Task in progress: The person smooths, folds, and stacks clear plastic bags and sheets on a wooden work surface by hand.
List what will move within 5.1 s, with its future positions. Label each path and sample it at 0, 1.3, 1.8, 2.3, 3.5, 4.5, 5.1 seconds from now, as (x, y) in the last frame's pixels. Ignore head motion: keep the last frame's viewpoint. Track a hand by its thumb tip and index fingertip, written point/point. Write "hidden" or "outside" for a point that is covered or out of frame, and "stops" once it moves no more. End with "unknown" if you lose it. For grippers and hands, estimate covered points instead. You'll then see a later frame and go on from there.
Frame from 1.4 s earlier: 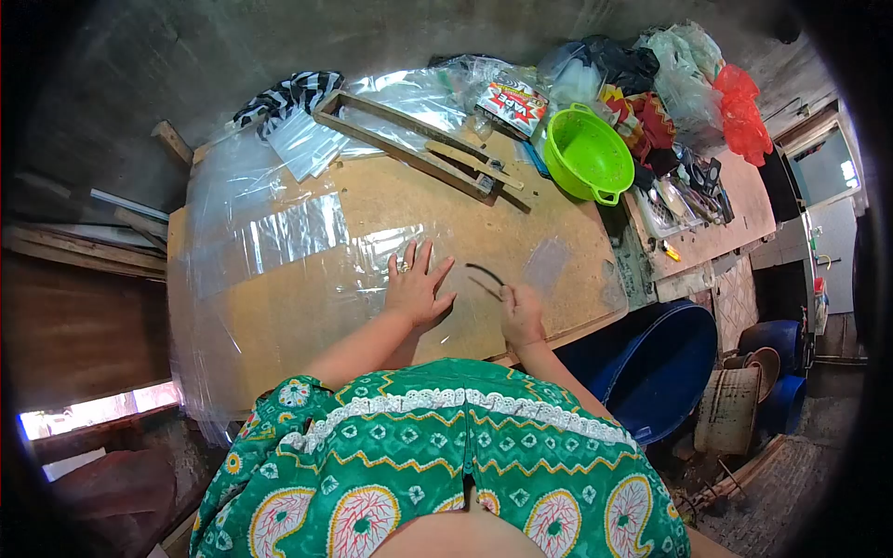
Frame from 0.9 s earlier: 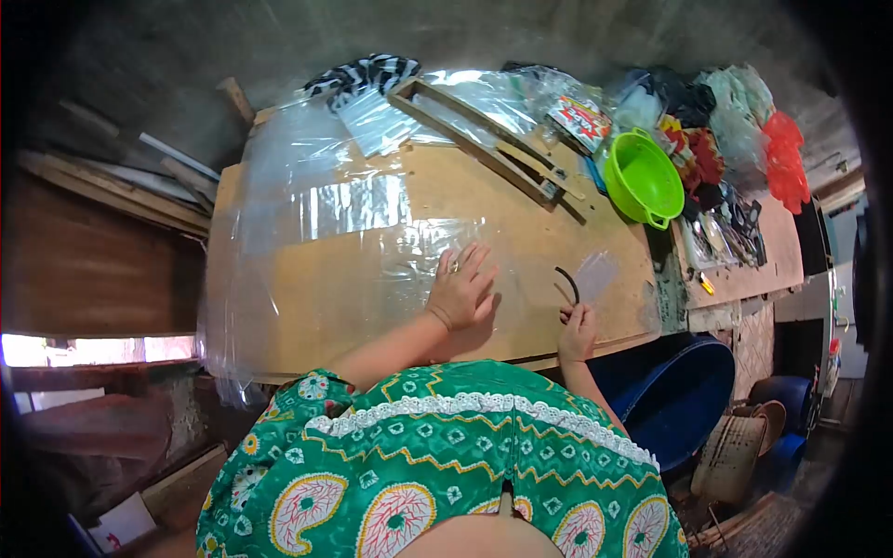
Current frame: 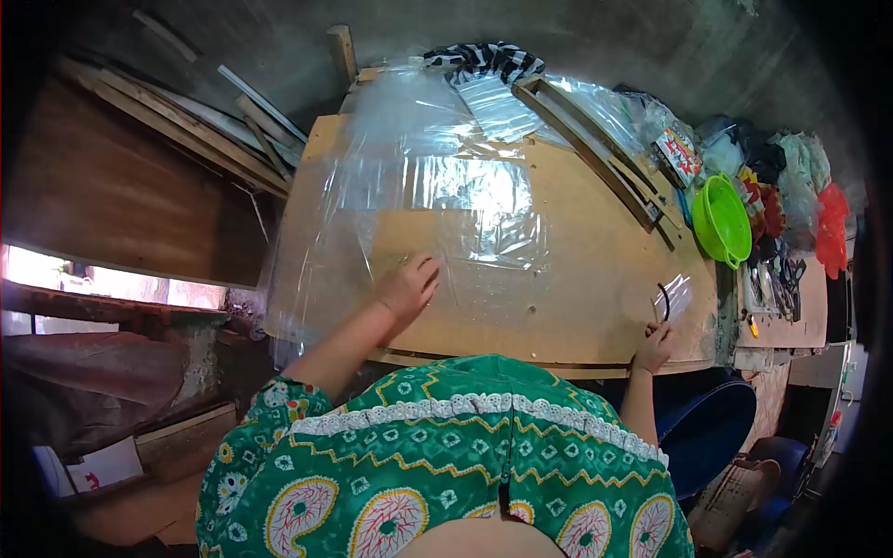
curved black coil piece: (667, 301) (671, 303) (614, 263) (453, 255) hidden hidden hidden
clear plastic sheet: (460, 262) (449, 254) (449, 254) (449, 254) (489, 264) (356, 293) (313, 259)
left hand: (436, 282)/(436, 271) (414, 288)/(426, 269) (413, 291)/(426, 271) (414, 291)/(424, 273) (445, 320)/(462, 284) (292, 292)/(285, 288) (307, 320)/(297, 300)
right hand: (664, 323)/(656, 323) (666, 323)/(659, 326) (617, 290)/(608, 290) (474, 267)/(477, 266) (715, 354)/(714, 355) (443, 212)/(444, 214) (370, 198)/(365, 172)

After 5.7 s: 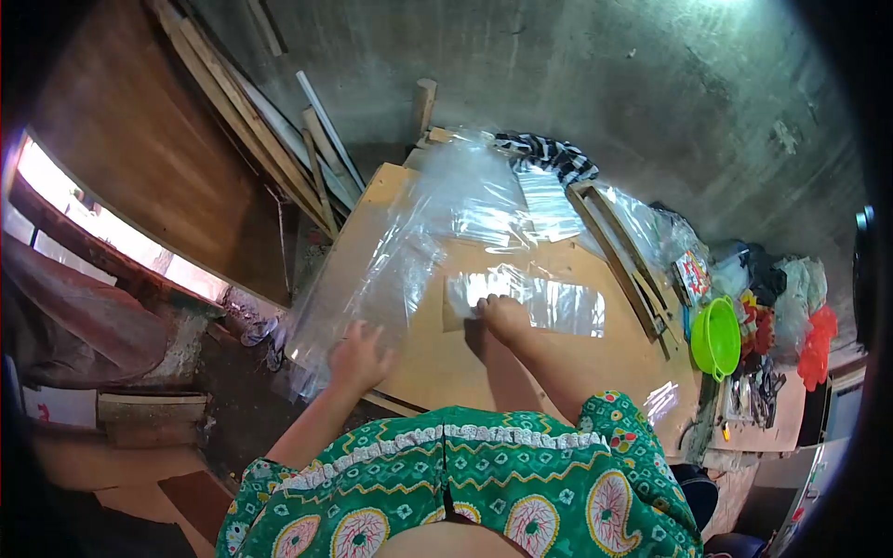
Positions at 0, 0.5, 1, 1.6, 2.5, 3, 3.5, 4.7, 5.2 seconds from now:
clear plastic sheet: (527, 303) (535, 353) (572, 379) (572, 318) (563, 396) (595, 379) (556, 366) (593, 385) (580, 382)
left hand: (393, 355)/(379, 330) (514, 356)/(523, 357) (551, 360)/(554, 363) (424, 250)/(410, 239) (551, 358)/(545, 354) (563, 336)/(557, 331) (538, 386)/(543, 353) (520, 385)/(522, 352) (607, 397)/(600, 378)
right hand: (485, 314)/(486, 307) (527, 376)/(520, 359) (588, 367)/(593, 363) (679, 366)/(681, 372) (627, 397)/(625, 397) (654, 405)/(672, 396) (601, 381)/(621, 362) (686, 406)/(677, 401) (640, 392)/(627, 390)

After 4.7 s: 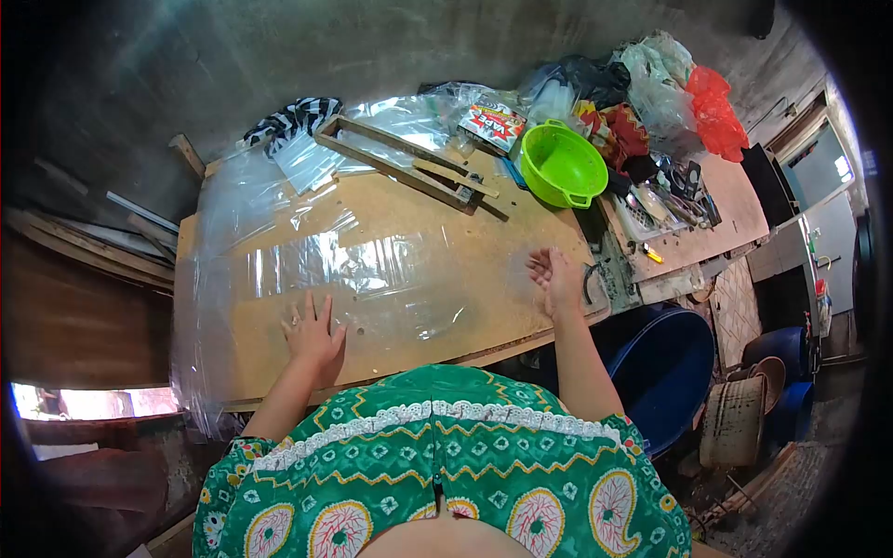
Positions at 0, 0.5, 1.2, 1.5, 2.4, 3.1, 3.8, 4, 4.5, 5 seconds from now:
curved black coil piece: (586, 282) (586, 282) (586, 282) (586, 282) (586, 282) (519, 264) (458, 276) (512, 252) (582, 277) (588, 272)
clear plastic sheet: (412, 290) (389, 295) (380, 294) (379, 291) (379, 291) (379, 291) (379, 291) (379, 291) (397, 284) (428, 278)
left hand: (343, 329)/(327, 299) (426, 293)/(418, 278) (436, 297)/(434, 274) (441, 293)/(435, 268) (440, 295)/(434, 267) (439, 295)/(432, 268) (438, 296)/(431, 268) (438, 296)/(430, 268) (451, 304)/(450, 274) (499, 282)/(503, 275)
right hand: (556, 248)/(542, 251) (469, 267)/(456, 273) (463, 310)/(463, 287) (468, 302)/(468, 282) (483, 299)/(487, 280) (534, 286)/(536, 286) (477, 292)/(480, 291) (520, 279)/(515, 282) (573, 292)/(576, 292) (570, 294)/(574, 293)

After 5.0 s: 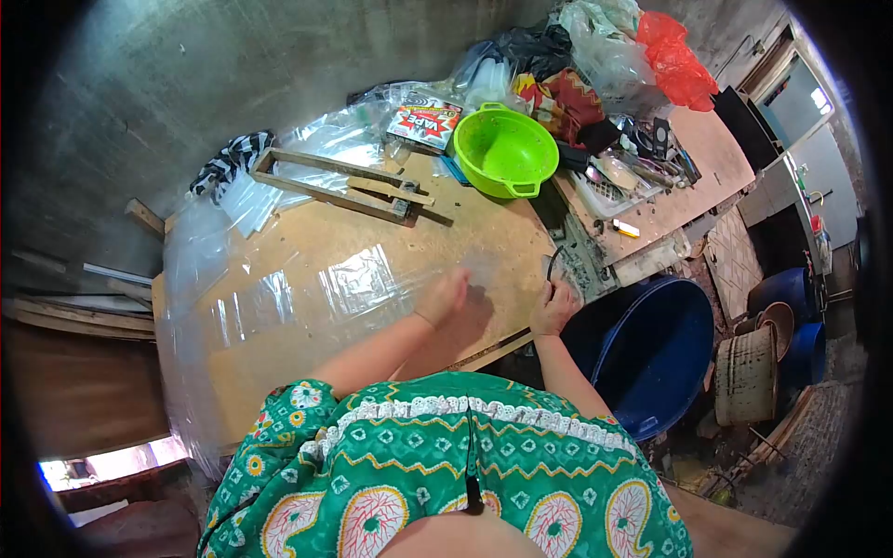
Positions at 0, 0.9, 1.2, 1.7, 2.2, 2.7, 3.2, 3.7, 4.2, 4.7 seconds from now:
curved black coil piece: (551, 262) (555, 272) (526, 286) (386, 310) (269, 358) (271, 355) (392, 288) (560, 269) (565, 275) (565, 275)
clear plastic sheet: (384, 296) (301, 345) (265, 362) (270, 359) (270, 359) (270, 359) (273, 356) (337, 342) (259, 378) (114, 361)
clear plastic sheet: (261, 306) (261, 306) (261, 306) (261, 306) (261, 306) (261, 306) (261, 306) (261, 306) (261, 306) (279, 301)
left hand: (462, 285)/(464, 277) (242, 361)/(242, 360) (239, 370)/(229, 355) (256, 369)/(253, 350) (261, 368)/(256, 348) unknown
right hand: (546, 283)/(551, 281) (549, 282)/(557, 278) (524, 300)/(532, 295) (392, 336)/(399, 329) (289, 364)/(292, 359) (286, 357)/(291, 353) (399, 316)/(400, 313) (560, 280)/(565, 279) (322, 295)/(314, 276) (302, 332)/(295, 322)

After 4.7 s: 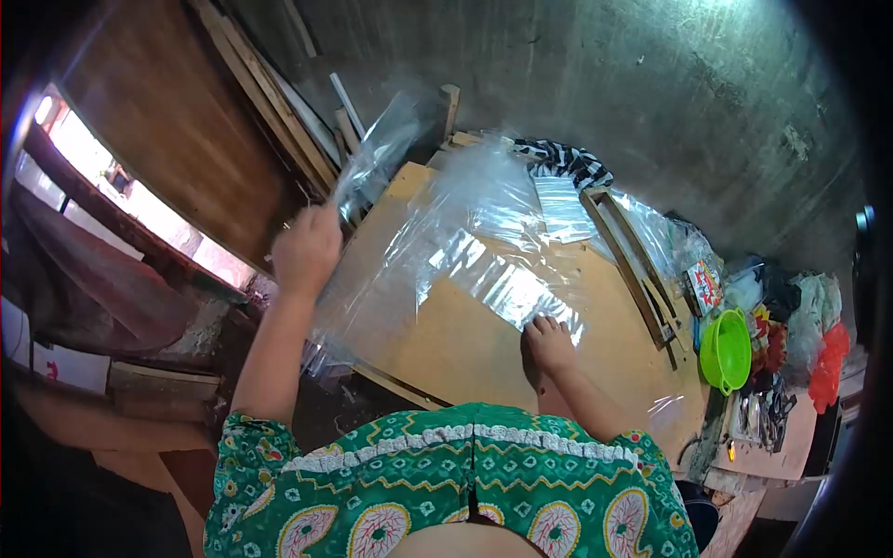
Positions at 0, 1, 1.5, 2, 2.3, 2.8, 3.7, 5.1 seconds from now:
clear plastic sheet: (366, 167) (397, 290) hidden hidden hidden hidden hidden hidden
clear plastic sheet: (508, 287) (547, 361) (568, 363) (571, 304) (556, 309) (578, 349) (587, 354) (559, 348)
left hand: (332, 221)/(329, 213) (482, 328)/(494, 336) (554, 353)/(557, 365) (465, 247)/(471, 255) (417, 232)/(403, 221) (572, 359)/(579, 333) (616, 380)/(618, 371) (558, 398)/(572, 369)
right hand: (531, 339)/(531, 326) (496, 357)/(494, 343) (563, 363)/(560, 362) (679, 355)/(680, 360) (664, 393)/(664, 397) (678, 422)/(679, 426) (675, 406)/(676, 410) (622, 403)/(623, 399)

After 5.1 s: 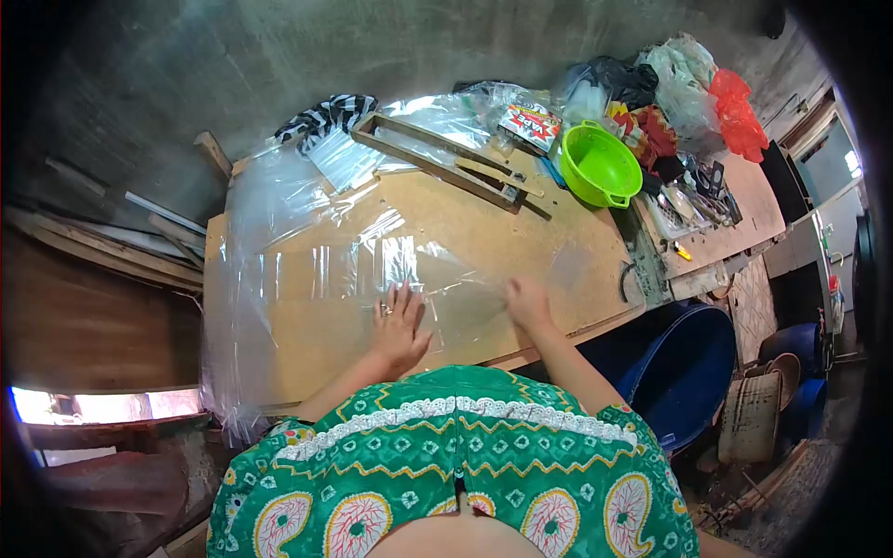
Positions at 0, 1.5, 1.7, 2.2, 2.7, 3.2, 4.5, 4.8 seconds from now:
curved black coil piece: (622, 279) (622, 279) (622, 279) (622, 279) (622, 279) (623, 275) (534, 270) (631, 264)
clear plastic sheet: (405, 283) (416, 272) stops
left hand: (427, 331)/(421, 296) (509, 282)/(504, 287) (492, 282)/(482, 284) (498, 295)/(497, 277) stops
right hand: (505, 290)/(506, 285) (549, 262)/(543, 264) (525, 281)/(531, 268) (525, 303)/(526, 285) (529, 305)/(529, 287) (610, 286)/(626, 273) (551, 289)/(551, 291) (625, 283)/(621, 288)

